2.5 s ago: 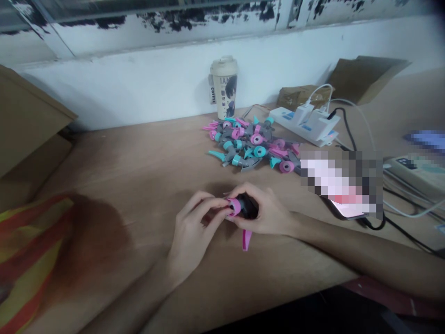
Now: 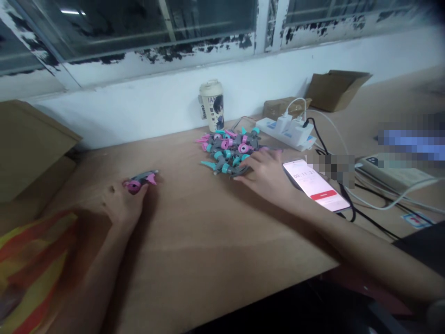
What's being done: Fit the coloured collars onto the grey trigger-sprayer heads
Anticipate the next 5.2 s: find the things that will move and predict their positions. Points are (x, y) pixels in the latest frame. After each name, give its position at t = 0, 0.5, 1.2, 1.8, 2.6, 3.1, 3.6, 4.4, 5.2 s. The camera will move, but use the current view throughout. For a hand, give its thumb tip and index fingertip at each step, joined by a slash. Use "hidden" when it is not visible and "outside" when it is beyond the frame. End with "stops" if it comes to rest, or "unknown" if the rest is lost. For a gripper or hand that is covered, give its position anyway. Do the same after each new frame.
grey sprayer head with pink collar and trigger: (271, 169) (272, 168) (238, 201) (217, 208) (219, 213) (222, 207) (222, 207) (221, 201) (218, 202)
left hand: (148, 183)/(136, 184) (221, 219)/(224, 210) (217, 214)/(219, 210) (215, 214)/(215, 206) (219, 224)/(213, 213) (218, 218)/(216, 211) (219, 218)/(215, 213) (210, 211)/(211, 216) (212, 211)/(209, 214)
right hand: (239, 177)/(242, 170) (266, 176)/(274, 163) (236, 218)/(238, 208) (218, 224)/(216, 211) (218, 230)/(217, 217) (220, 223)/(221, 212) (221, 221)/(221, 212) (221, 212)/(222, 205) (218, 221)/(217, 206)

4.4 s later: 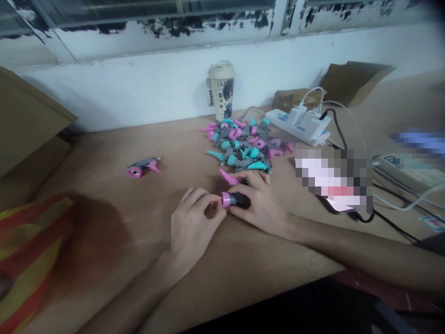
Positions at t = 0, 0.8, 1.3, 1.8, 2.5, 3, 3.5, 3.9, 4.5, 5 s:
grey sprayer head with pink collar and trigger: (232, 192) (229, 193) (230, 194) (230, 195) (231, 193) (231, 197) (231, 192) (228, 189) (154, 167) (163, 174)
left hand: (218, 202)/(218, 207) (220, 202)/(217, 205) (221, 207)/(223, 207) (222, 206)/(224, 205) (223, 207)/(224, 210) (222, 209)/(224, 208) (225, 212)/(235, 205) (204, 193)/(208, 197) (223, 216)/(225, 216) (221, 213)/(224, 216)
right hand: (229, 204)/(230, 197) (227, 213)/(225, 197) (228, 213)/(227, 199) (228, 213)/(228, 200) (228, 211)/(229, 198) (227, 214)/(228, 202) (230, 206)/(231, 197) (224, 209)/(227, 194) (141, 181)/(152, 171) (182, 171)/(187, 159)

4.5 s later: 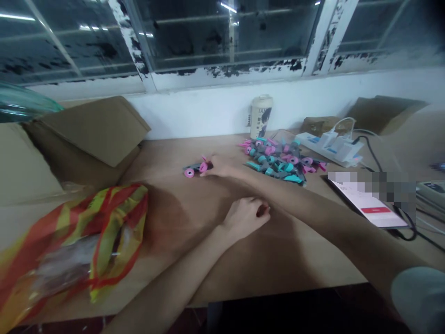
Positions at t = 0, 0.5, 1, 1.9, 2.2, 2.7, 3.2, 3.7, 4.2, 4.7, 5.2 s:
grey sprayer head with teal collar and trigger: (291, 176) (291, 176) (291, 176) (309, 178) (280, 195) (265, 192) (268, 195) (272, 201) (271, 202) stops
left hand: (267, 211)/(266, 212) (264, 209)/(266, 212) (263, 205)/(263, 208) (267, 203)/(266, 206) (277, 205)/(270, 187) (270, 197)/(262, 197) (268, 196)/(268, 201) (274, 207)/(271, 209) (274, 207)/(270, 209) (275, 208)/(270, 210) (275, 213)/(269, 213)
right hand: (200, 176)/(205, 170) (237, 170)/(238, 162) (292, 183)/(291, 171) (312, 178)/(306, 176) (293, 186)/(287, 192) (272, 206)/(265, 192) (270, 206)/(269, 197) (275, 209)/(274, 207) (273, 212)/(273, 208) (274, 214)/(273, 207) (274, 215)/(273, 211)

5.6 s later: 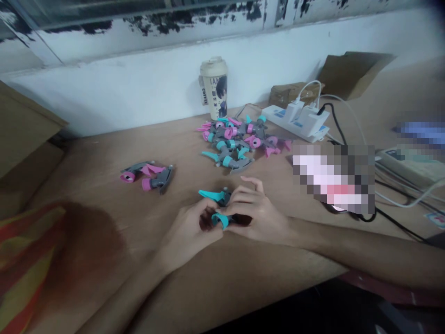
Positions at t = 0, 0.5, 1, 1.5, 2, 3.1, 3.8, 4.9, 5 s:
grey sprayer head with teal collar and trigger: (222, 210) (223, 208) (229, 202) (228, 200) stops
left hand: (220, 226)/(220, 220) (217, 224)/(223, 218) (220, 213)/(213, 199) (210, 208)/(214, 207) (216, 203)/(221, 205) (220, 213)/(223, 212) (220, 210)/(219, 217) (216, 215)/(226, 211) (216, 214)/(225, 213)
right hand: (224, 224)/(222, 220) (226, 221)/(226, 217) (226, 216)/(220, 205) (226, 212)/(220, 200) (226, 209)/(221, 194) (227, 214)/(222, 206) (224, 215)/(223, 206) (226, 214)/(224, 199) (226, 214)/(224, 200)

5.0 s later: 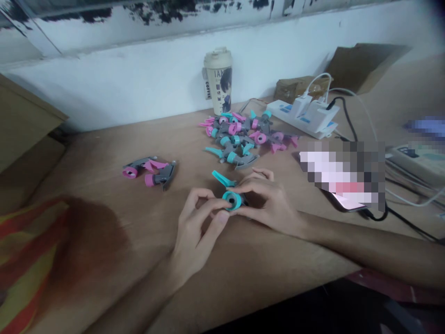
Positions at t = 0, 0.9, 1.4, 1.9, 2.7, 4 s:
grey sprayer head with teal collar and trigger: (232, 194) (223, 197) (187, 167) (168, 168) (180, 165) (180, 165)
grey sprayer head with teal collar and trigger: (236, 158) (236, 158) (236, 158) (236, 158) (234, 160) (227, 199)
left hand: (222, 211)/(230, 209) (225, 214)/(228, 204) (213, 206)/(209, 219) (220, 213)/(213, 220) (201, 187)/(191, 175) (230, 211)/(228, 200)
right hand: (231, 211)/(230, 196) (228, 210)/(222, 199) (184, 178)/(181, 165) (161, 176)/(163, 157) (229, 170)/(237, 168) (230, 215)/(227, 204)

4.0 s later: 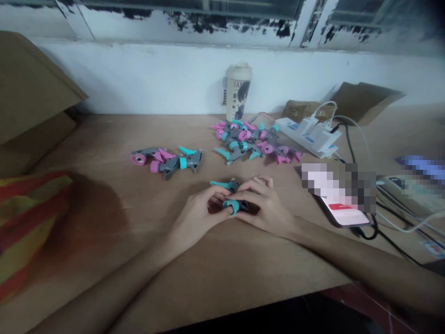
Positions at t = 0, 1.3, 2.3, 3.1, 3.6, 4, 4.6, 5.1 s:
grey sprayer head with teal collar and trigger: (232, 198) (235, 200) (238, 196) (240, 188) (238, 194) stops
left hand: (234, 208)/(233, 198) (232, 210)/(237, 202) (223, 204)/(226, 207) (222, 191)/(223, 197) (231, 201)/(229, 203) (232, 204)/(232, 204) (230, 204)/(231, 203) (231, 201)/(231, 215)
right hand: (232, 212)/(231, 202) (233, 214)/(236, 206) (234, 206)/(233, 199) (234, 205)/(240, 193) (234, 211)/(237, 196) stops

